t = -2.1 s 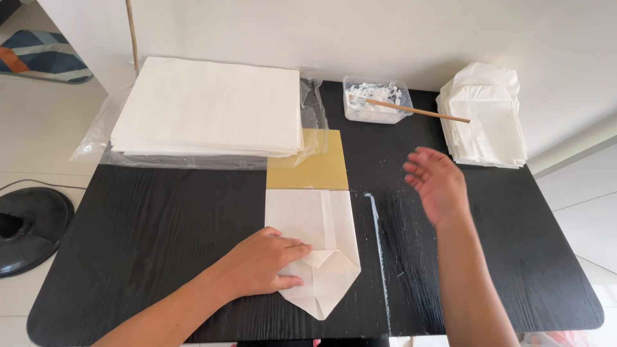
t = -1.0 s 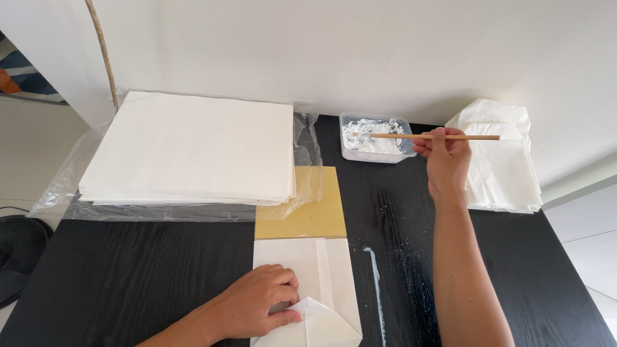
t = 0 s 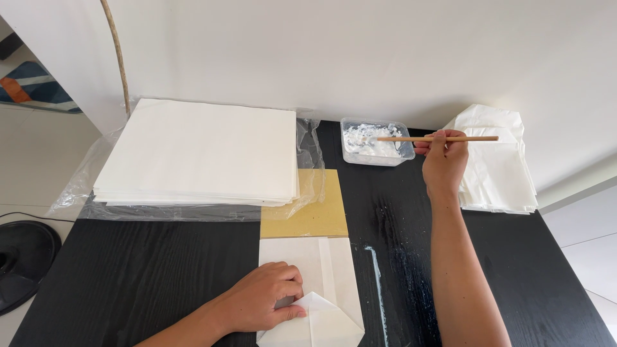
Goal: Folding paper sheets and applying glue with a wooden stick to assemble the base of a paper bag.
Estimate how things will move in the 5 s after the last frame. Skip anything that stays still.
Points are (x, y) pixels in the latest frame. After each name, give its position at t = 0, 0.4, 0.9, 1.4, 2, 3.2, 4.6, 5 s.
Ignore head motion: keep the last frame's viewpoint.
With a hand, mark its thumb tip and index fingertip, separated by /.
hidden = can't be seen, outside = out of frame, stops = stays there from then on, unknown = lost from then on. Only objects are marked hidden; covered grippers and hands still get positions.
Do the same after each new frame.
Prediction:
wooden glue brush: (430, 139) (433, 139) (463, 140) (447, 177) (357, 230) (362, 225) (352, 236) (374, 229)
partly folded white paper bag: (311, 294) (311, 294) (309, 293) (308, 306) stops
left hand: (306, 315)/(294, 308) (305, 315)/(293, 307) (303, 312)/(292, 304) (296, 302)/(290, 301) (297, 294)/(293, 298) stops
right hand: (443, 130)/(437, 136) (444, 128)/(439, 135) (501, 133)/(475, 139) (460, 158)/(444, 164) (341, 241)/(348, 231) (344, 226)/(356, 222) (334, 250)/(340, 241) (348, 239)/(359, 233)

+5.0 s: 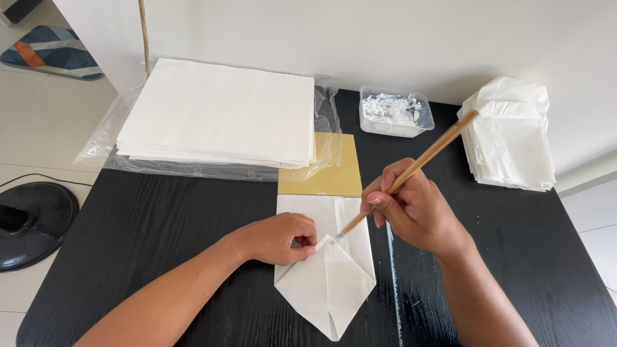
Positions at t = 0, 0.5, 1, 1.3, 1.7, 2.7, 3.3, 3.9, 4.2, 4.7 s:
wooden glue brush: (398, 182) (399, 179) (399, 180) (388, 183) (393, 186) (448, 313) (376, 317) (356, 319) (402, 312) (435, 316)
left hand: (311, 252)/(305, 255) (312, 251)/(306, 256) (313, 251)/(305, 257) (312, 251)/(305, 256) (312, 251)/(305, 255) (311, 268)/(320, 254) (306, 275)/(331, 246) (302, 282)/(333, 246) (303, 284)/(333, 245) (302, 281)/(338, 242)
right hand: (370, 195)/(381, 189) (371, 189)/(381, 184) (368, 192)/(377, 187) (364, 201)/(371, 194) (371, 201)/(379, 195) (425, 305)/(431, 296) (363, 310)/(370, 313) (347, 315)/(355, 319) (381, 302)/(388, 306) (420, 306)/(431, 316)

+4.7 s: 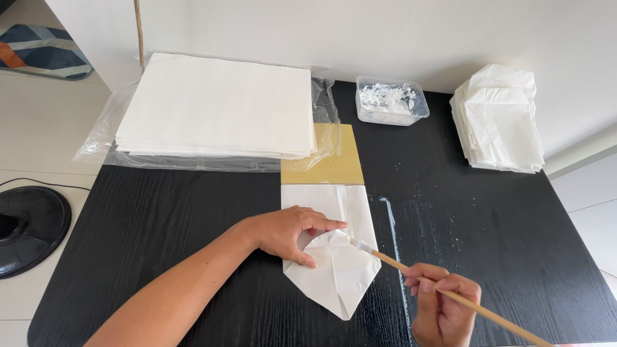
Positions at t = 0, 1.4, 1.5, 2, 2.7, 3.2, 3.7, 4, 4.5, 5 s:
wooden glue brush: (443, 290) (435, 292) (405, 286) (369, 293) (394, 290) (375, 291) (372, 295) (358, 296) (361, 295) (364, 294)
left hand: (313, 267)/(346, 227) (313, 271)/(344, 212) (313, 271)/(343, 212) (318, 271)/(346, 211) (318, 271)/(345, 207) (317, 272)/(345, 206) (318, 274)/(343, 196) stops
right hand: (429, 282)/(440, 291) (423, 285)/(435, 293) (410, 295)/(418, 300) (366, 295)/(373, 303) (397, 300)/(404, 305) (381, 309)/(388, 316) (375, 308)/(381, 318) (361, 305)/(364, 311) (366, 304)/(367, 314) (366, 305)/(369, 313)

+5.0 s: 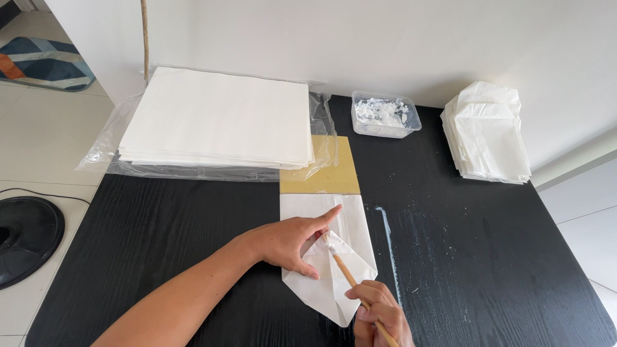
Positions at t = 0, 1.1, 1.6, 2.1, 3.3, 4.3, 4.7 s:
wooden glue brush: (362, 298) (406, 287) (442, 281) (467, 266) (420, 233) (444, 233) (433, 230)
left hand: (318, 280)/(341, 204) (318, 281)/(341, 209) (318, 279)/(343, 210) (318, 279)/(343, 210) (321, 282)/(332, 196) (321, 281)/(329, 192) (321, 282)/(329, 192)
right hand: (365, 308)/(368, 316) (390, 279)/(399, 284) (426, 271)/(434, 277) (427, 256)/(420, 257) (386, 234)/(392, 228) (409, 230)/(424, 233) (399, 226)/(412, 229)

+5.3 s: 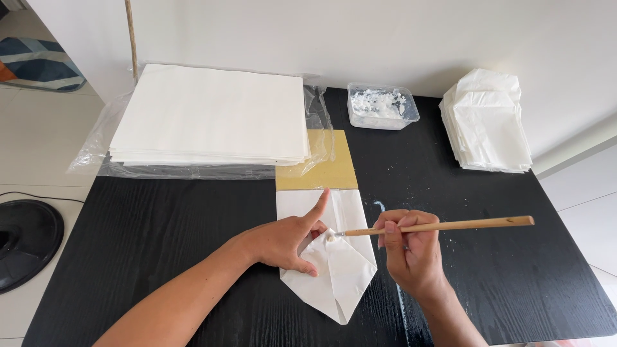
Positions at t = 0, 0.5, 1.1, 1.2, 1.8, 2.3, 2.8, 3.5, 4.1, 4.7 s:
wooden glue brush: (424, 227) (420, 237) (444, 249) (428, 251) (432, 246) (453, 286) (371, 302) (403, 296) (409, 293) (388, 291)
right hand: (390, 224)/(405, 228) (387, 235)/(399, 236) (410, 240)/(428, 247) (398, 243)/(417, 248) (404, 237)/(420, 244) (416, 267)/(413, 283) (353, 295)/(375, 302) (394, 291)/(412, 300) (390, 280)/(408, 288) (375, 286)/(394, 295)

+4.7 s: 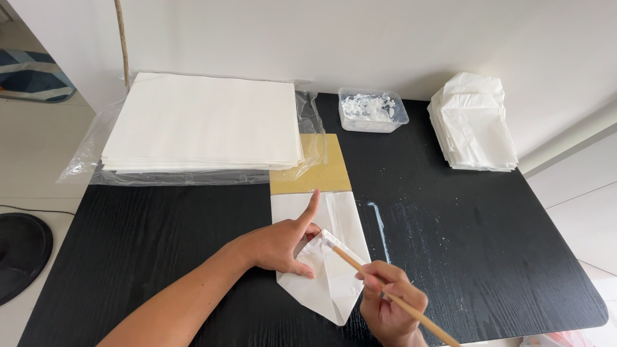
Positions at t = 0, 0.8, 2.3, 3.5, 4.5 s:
wooden glue brush: (384, 287) (438, 262) (449, 212) (395, 127) (395, 127)
left hand: (315, 280)/(317, 190) (315, 280)/(318, 191) (316, 278)/(320, 189) (317, 274)/(329, 201) (312, 274)/(315, 266)
right hand: (371, 283)/(390, 291) (408, 252)/(421, 253) (412, 206)/(425, 209) (375, 134)/(388, 137) (352, 271)/(334, 265)

